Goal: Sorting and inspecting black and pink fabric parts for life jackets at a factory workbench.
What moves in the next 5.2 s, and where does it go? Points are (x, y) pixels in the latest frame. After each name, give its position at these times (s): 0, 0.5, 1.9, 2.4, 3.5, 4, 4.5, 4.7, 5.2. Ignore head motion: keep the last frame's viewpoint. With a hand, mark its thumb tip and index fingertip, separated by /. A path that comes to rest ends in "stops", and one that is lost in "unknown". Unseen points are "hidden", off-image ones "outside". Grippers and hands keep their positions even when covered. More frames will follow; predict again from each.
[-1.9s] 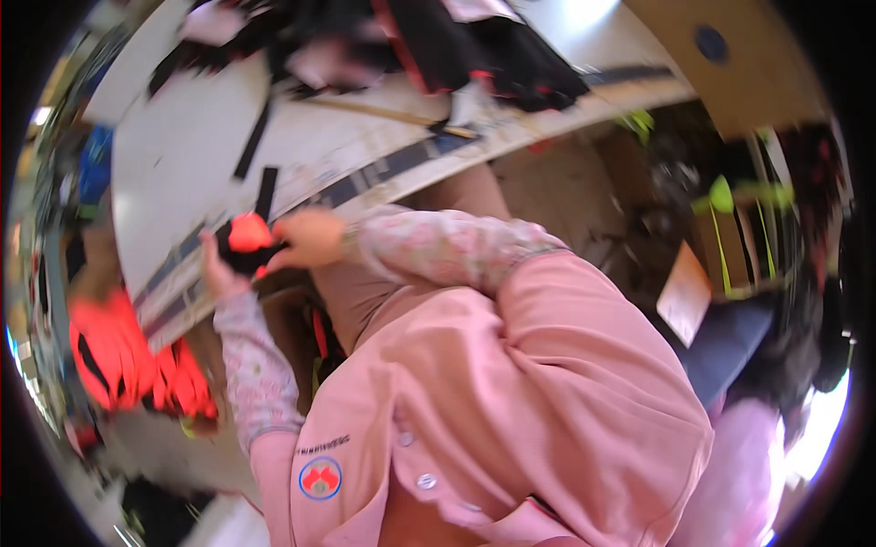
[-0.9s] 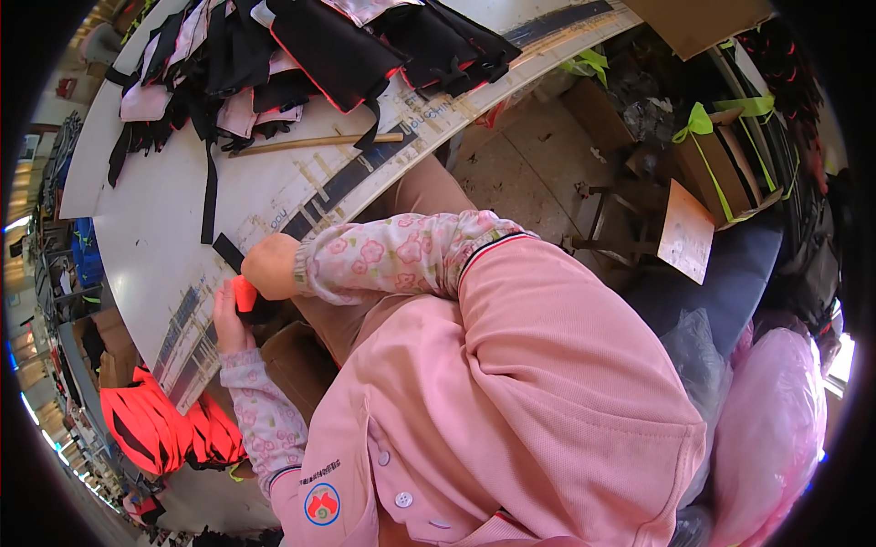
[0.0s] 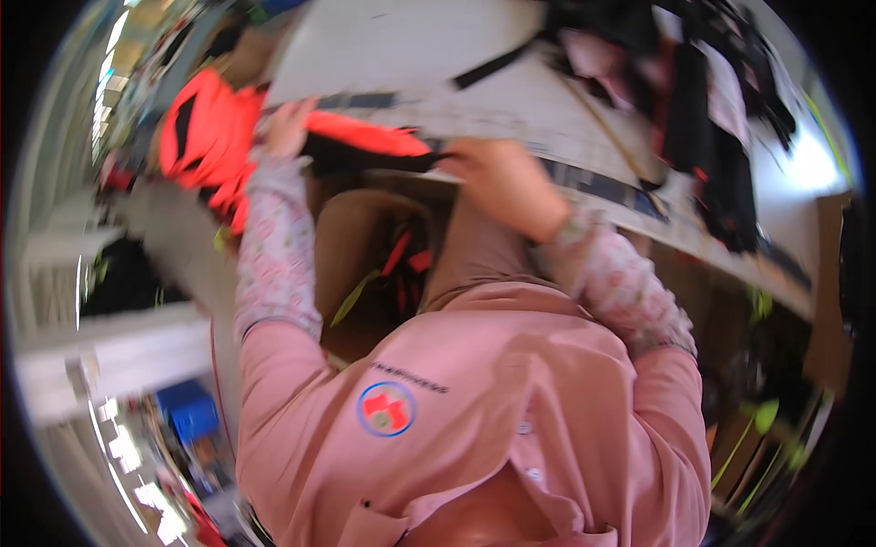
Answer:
black and orange padded strap: (363, 144) (306, 271) hidden hidden hidden hidden hidden hidden hidden
black and orange padded strap: (683, 109) (683, 109) (510, 117) (508, 116) (487, 90) (545, 82) (515, 90) (517, 94) (501, 96)
left hand: (309, 99)/(308, 108) (266, 261)/(258, 267) (509, 196)/(519, 166) (515, 158)/(514, 148) (447, 103)/(486, 103) (496, 112)/(513, 114) (482, 130)/(505, 127) (449, 113)/(480, 99) (434, 103)/(463, 92)
right hand: (444, 164)/(449, 162) (502, 93)/(505, 74) (529, 194)/(531, 156) (534, 160)/(535, 148) (524, 102)/(520, 107) (570, 85)/(546, 84) (541, 105)/(535, 113) (556, 102)/(543, 107) (532, 116)/(525, 112)

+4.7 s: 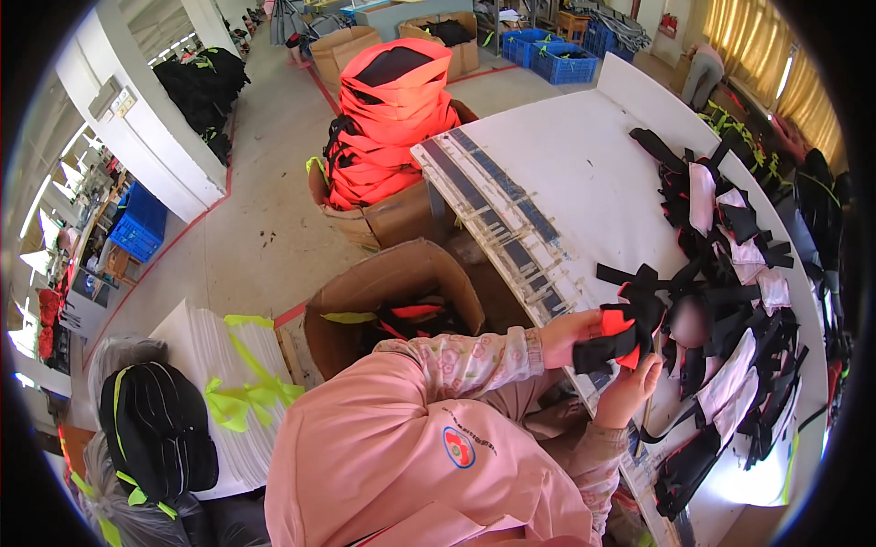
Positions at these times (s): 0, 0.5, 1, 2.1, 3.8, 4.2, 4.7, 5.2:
black and orange padded strap: (634, 325) (623, 316) (600, 301) (587, 335) hidden hidden hidden hidden
black and orange padded strap: (686, 469) (686, 469) (686, 469) (686, 469) (688, 459) (757, 424) (607, 332) (609, 333)
left hand: (605, 309)/(625, 318) (607, 298)/(625, 308) (581, 287)/(596, 298) (599, 337)/(592, 339) (407, 224)/(405, 226) (565, 266)/(566, 264) (573, 390)/(593, 368) (581, 386)/(593, 368)
right hand: (656, 357)/(646, 353) (633, 350)/(629, 342) (596, 336)/(593, 321) (570, 358)/(605, 342) (696, 465)/(707, 475) (745, 438)/(753, 441) (599, 373)/(618, 360) (591, 386)/(602, 377)

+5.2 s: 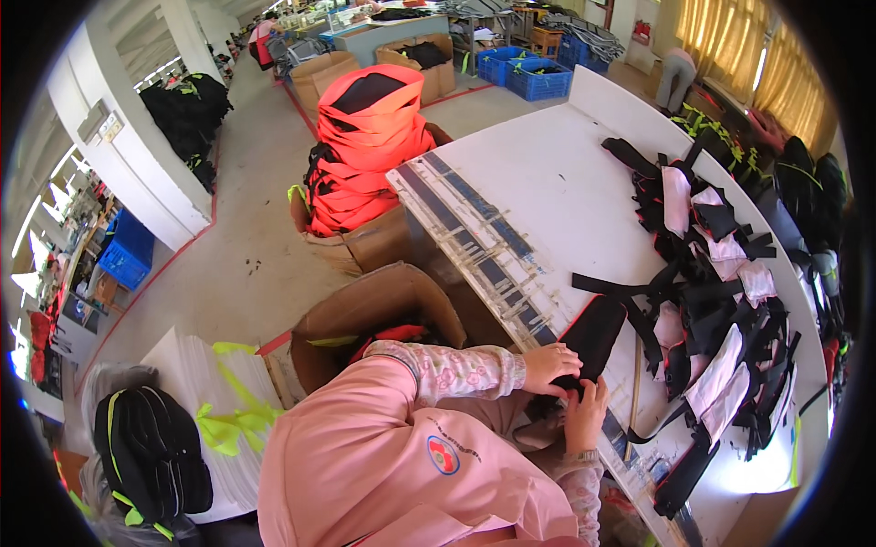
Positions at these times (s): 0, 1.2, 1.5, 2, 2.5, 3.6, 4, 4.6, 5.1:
black and orange padded strap: (589, 342) (593, 330) (599, 328) (623, 338) (613, 344) (611, 327) (603, 320) (595, 328) (583, 329)
left hand: (565, 396)/(576, 377) (578, 345)/(594, 349) (582, 340)/(597, 353) (585, 341)/(598, 352) (563, 348)/(576, 357) (567, 308)/(585, 325) (572, 310)/(584, 298) (573, 320)/(577, 332) (566, 321)/(563, 313)
right hand: (575, 395)/(586, 386) (614, 362)/(610, 363) (618, 353)/(611, 350) (632, 357)/(622, 346) (625, 362)/(616, 355) (628, 350)/(616, 347) (605, 353)/(596, 346) (614, 356)/(598, 346) (556, 355)/(570, 353)

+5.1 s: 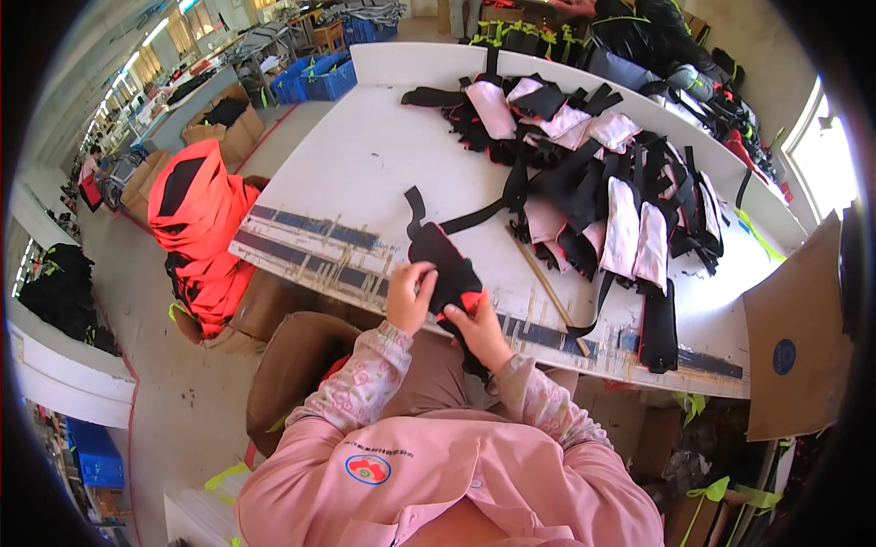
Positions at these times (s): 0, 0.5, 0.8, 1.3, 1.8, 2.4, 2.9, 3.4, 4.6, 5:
black and orange padded strap: (446, 273) (450, 284) (438, 281) (382, 286) (298, 292) (265, 349) hidden hidden hidden hidden
left hand: (436, 274)/(431, 269) (452, 280)/(450, 292) (443, 270)/(433, 282) (357, 235)/(353, 250) (256, 234)/(252, 246) (211, 315)/(208, 323) (216, 310)/(215, 313) (419, 181)/(417, 184) (546, 209)/(529, 212) (562, 228)/(563, 243)
right hand: (448, 309)/(463, 298) (449, 318)/(477, 294) (440, 318)/(463, 303) (407, 328)/(409, 341) (354, 361)/(365, 376) (368, 379)/(365, 362) (554, 279)/(552, 271) (648, 286)/(652, 282) (627, 241)/(636, 240) (628, 239)/(634, 238)

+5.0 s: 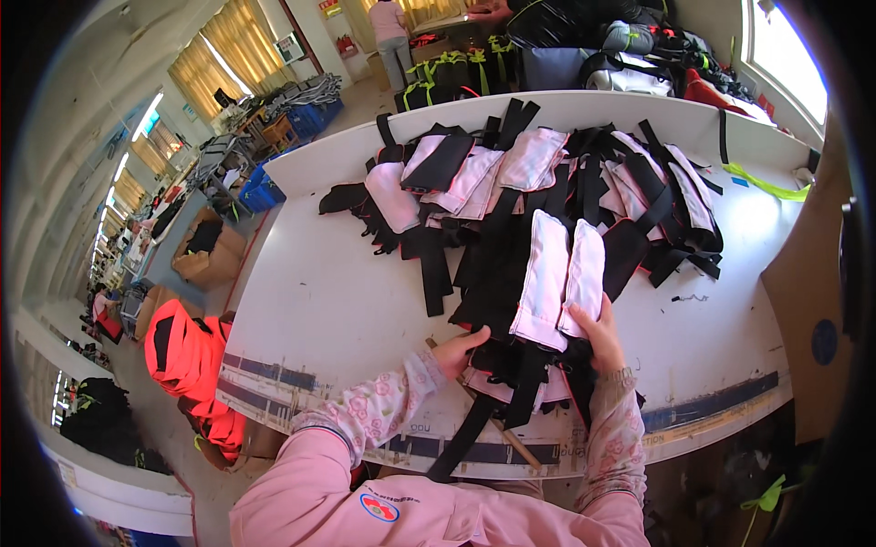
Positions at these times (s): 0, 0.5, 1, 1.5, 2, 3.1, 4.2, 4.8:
bundle of black and pink fabric parts: (534, 287) (561, 290) (611, 159) (505, 157) (528, 198) (524, 226) (486, 217) (486, 217)
pile of black and pink fabric parts: (520, 178) (520, 178) (520, 178) (520, 178) (540, 277) (524, 306) (484, 281) (484, 281)
black and orange padded strap: hidden hidden hidden hidden hidden (352, 196) (323, 221) (244, 311)
left hand: (484, 326)/(500, 333) (559, 366)/(568, 347) (619, 267)/(626, 237) (510, 184)/(504, 188) (401, 159)/(397, 151) (441, 238)/(424, 228) (330, 243)/(327, 243) (169, 256)/(174, 250)
right hand: (575, 306)/(592, 290) (613, 316)/(622, 287) (699, 190)/(697, 160) (551, 153)/(563, 153) (671, 175)/(694, 165) (651, 222)/(650, 213) (483, 326)/(479, 284) (440, 336)/(428, 294)

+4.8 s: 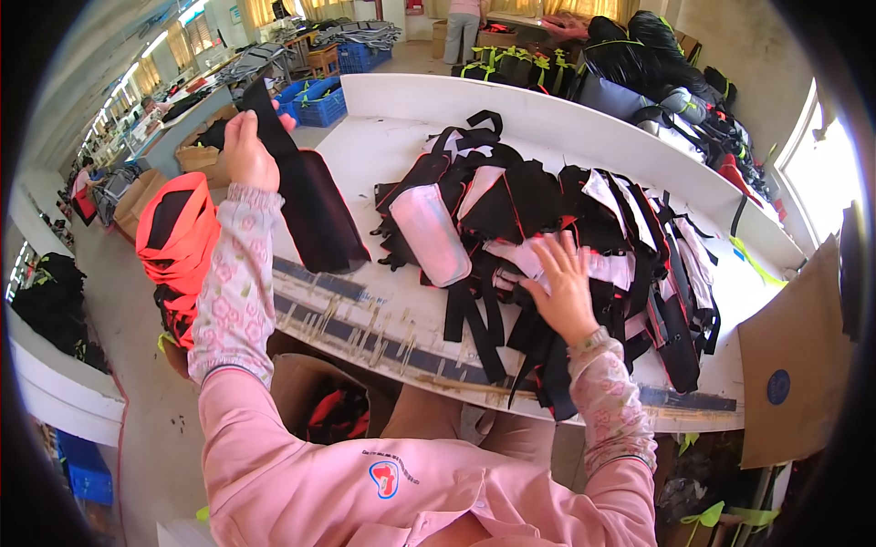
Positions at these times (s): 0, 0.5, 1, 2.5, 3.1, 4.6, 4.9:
black and orange padded strap: (318, 208) (384, 348) (424, 346) (415, 354) (421, 362) (402, 352) (397, 359)
left hand: (253, 116)/(261, 112) (340, 232)/(347, 227) (433, 407)/(435, 370) (385, 363)/(393, 350) (408, 364)/(428, 356) (393, 338)/(402, 355) (411, 353)/(415, 372)
right hand: (525, 291)/(532, 250) (411, 378)/(410, 355) (444, 356)/(445, 349) (429, 369)/(428, 366) (472, 345)/(463, 349) (430, 367)/(398, 383) (423, 389)/(410, 398)

